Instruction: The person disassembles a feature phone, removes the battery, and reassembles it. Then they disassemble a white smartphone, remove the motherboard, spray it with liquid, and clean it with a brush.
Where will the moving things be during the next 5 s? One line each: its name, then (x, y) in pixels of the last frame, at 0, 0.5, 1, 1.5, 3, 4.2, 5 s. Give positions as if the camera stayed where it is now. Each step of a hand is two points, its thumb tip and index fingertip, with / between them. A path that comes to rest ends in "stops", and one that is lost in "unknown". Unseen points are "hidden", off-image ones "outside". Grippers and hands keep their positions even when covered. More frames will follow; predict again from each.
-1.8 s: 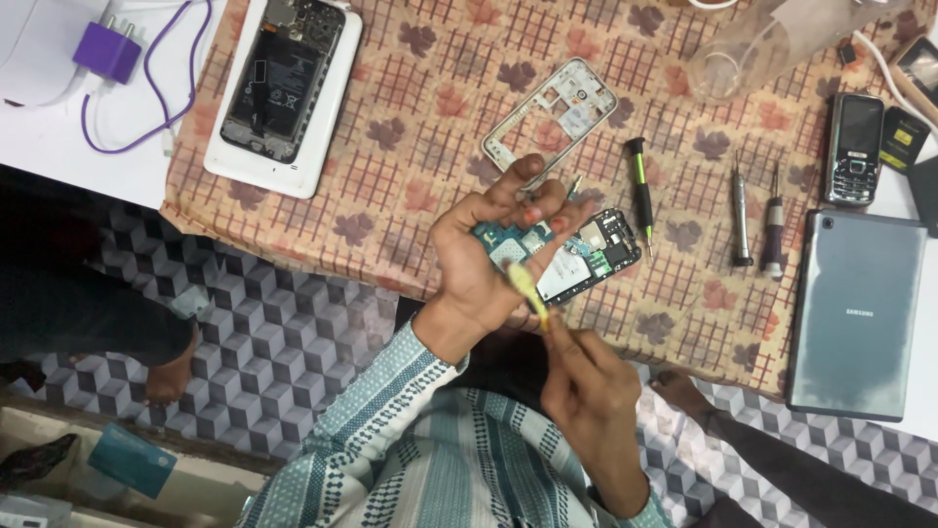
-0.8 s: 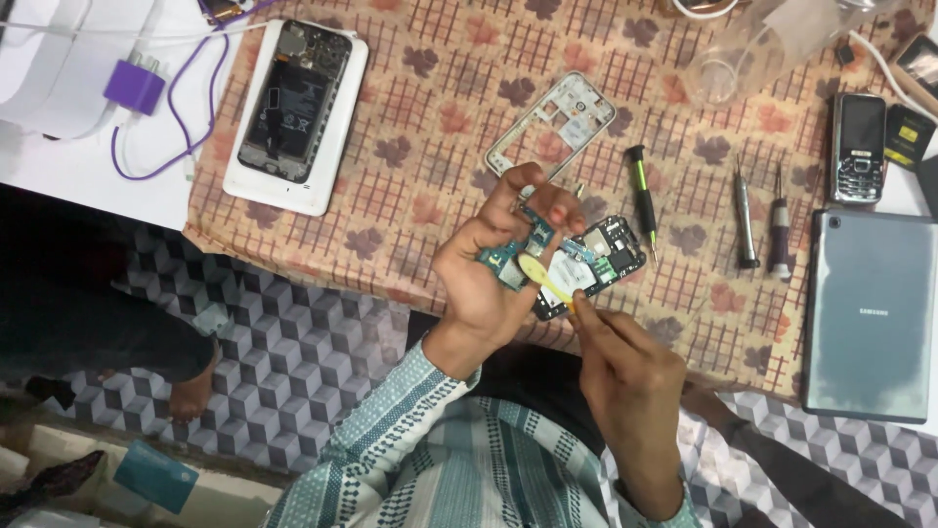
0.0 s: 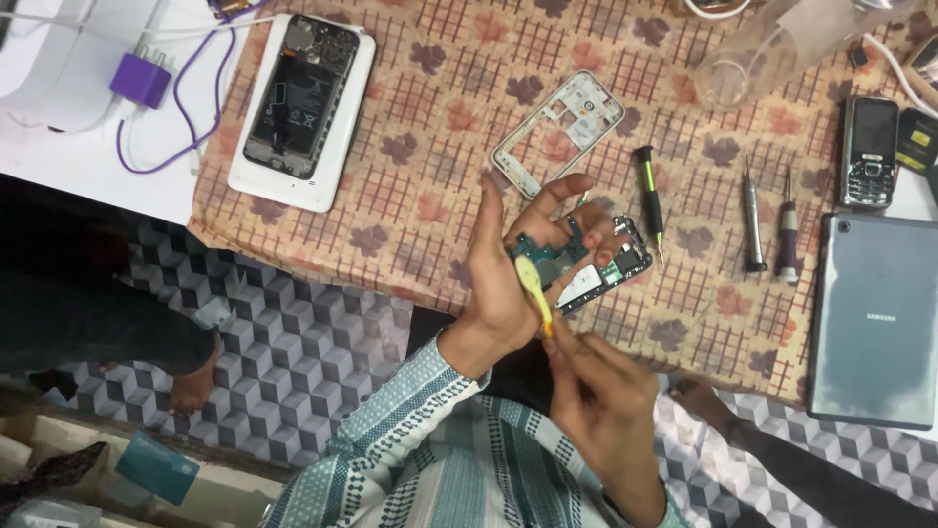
blue-green phone motherboard: (544, 257) (530, 247) (536, 262) (537, 246) (490, 246) (505, 243) (515, 260)
yellow and orange toothbrush: (544, 309) (556, 317) (575, 294) (564, 298) (729, 268) (554, 260) (542, 268)
left hand: (473, 177)/(591, 189) (434, 179)/(544, 184) (502, 183)/(566, 201) (517, 180)/(569, 191) (477, 213)/(553, 119) (436, 166)/(573, 156) (458, 181)/(593, 166)
right hand: (563, 344)/(560, 307) (565, 348)/(564, 318) (577, 336)/(579, 304) (581, 339)/(573, 306) (669, 295)/(685, 286) (557, 303)/(555, 281) (543, 310)/(542, 288)

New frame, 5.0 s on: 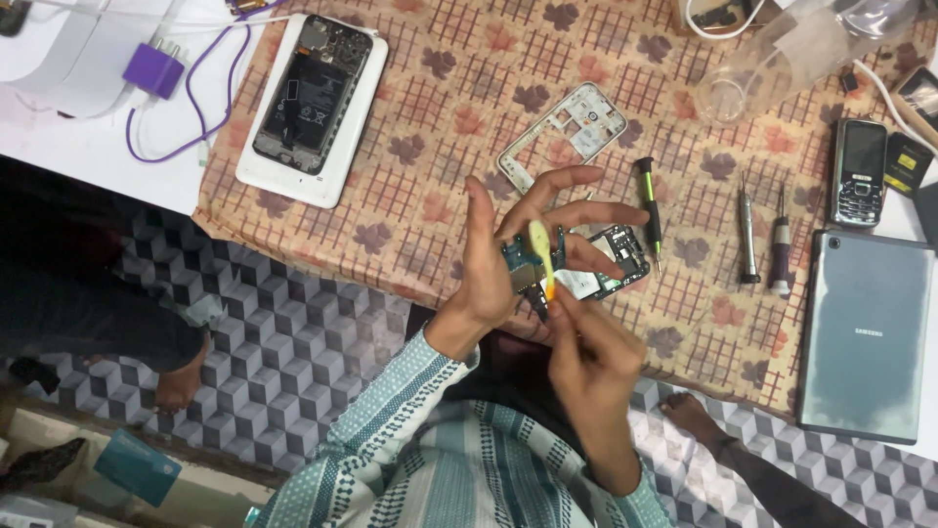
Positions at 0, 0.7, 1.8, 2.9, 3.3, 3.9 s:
yellow and orange toothbrush: (548, 273) (544, 287) (538, 314) (547, 293) (534, 293) (535, 305)
left hand: (472, 184)/(601, 176) (474, 186)/(595, 175) (501, 240)/(566, 144) (505, 250)/(545, 179) (521, 273)/(537, 201) (460, 348)/(543, 202)
right hand: (548, 314)/(547, 293) (543, 328)/(543, 307) (547, 337)/(551, 311) (551, 332)/(553, 310) (539, 349)/(535, 323) (538, 359)/(530, 334)

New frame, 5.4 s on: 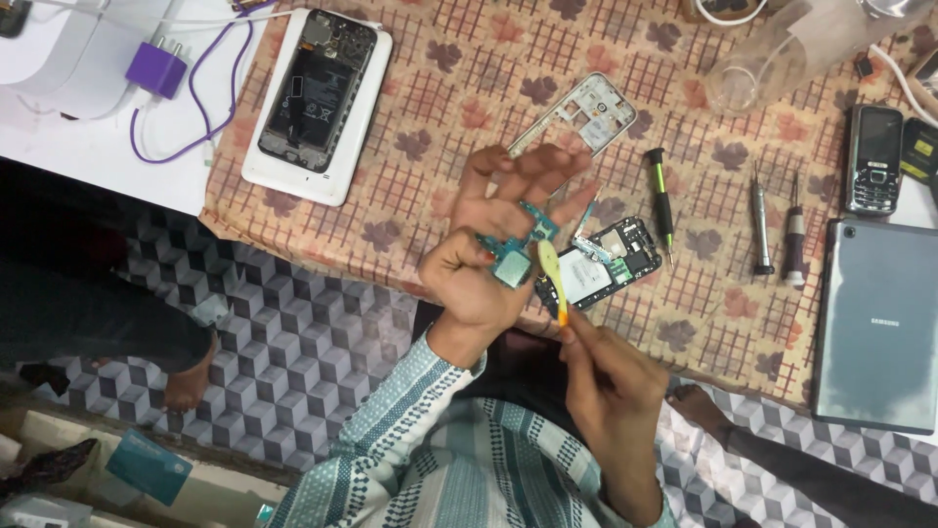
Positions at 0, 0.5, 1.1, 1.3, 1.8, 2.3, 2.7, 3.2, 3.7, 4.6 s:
blue-green phone motherboard: (514, 252) (513, 269) (523, 273) (527, 274) (525, 281) (522, 276) (518, 273) (523, 282) stops
yellow and orange toothbrush: (560, 293) (558, 289) (546, 323) (546, 327) (570, 327) (569, 309) (551, 326) (566, 322) (561, 326) (576, 310)
left hand: (482, 257)/(515, 179) (494, 259)/(553, 165) (514, 281)/(581, 176) (520, 285)/(588, 182) (502, 276)/(593, 190) (495, 261)/(588, 185) (495, 269)/(585, 190) (501, 281)/(584, 196) (489, 273)/(582, 196) (515, 266)/(606, 189)
right hand: (569, 334)/(567, 308) (565, 329)/(564, 305) (564, 339)/(565, 316) (570, 345)/(572, 323) (581, 342)/(584, 325) (573, 342)/(576, 318) (567, 344)/(571, 323) (579, 344)/(584, 321) (579, 346)/(581, 325) (584, 339)/(587, 311)

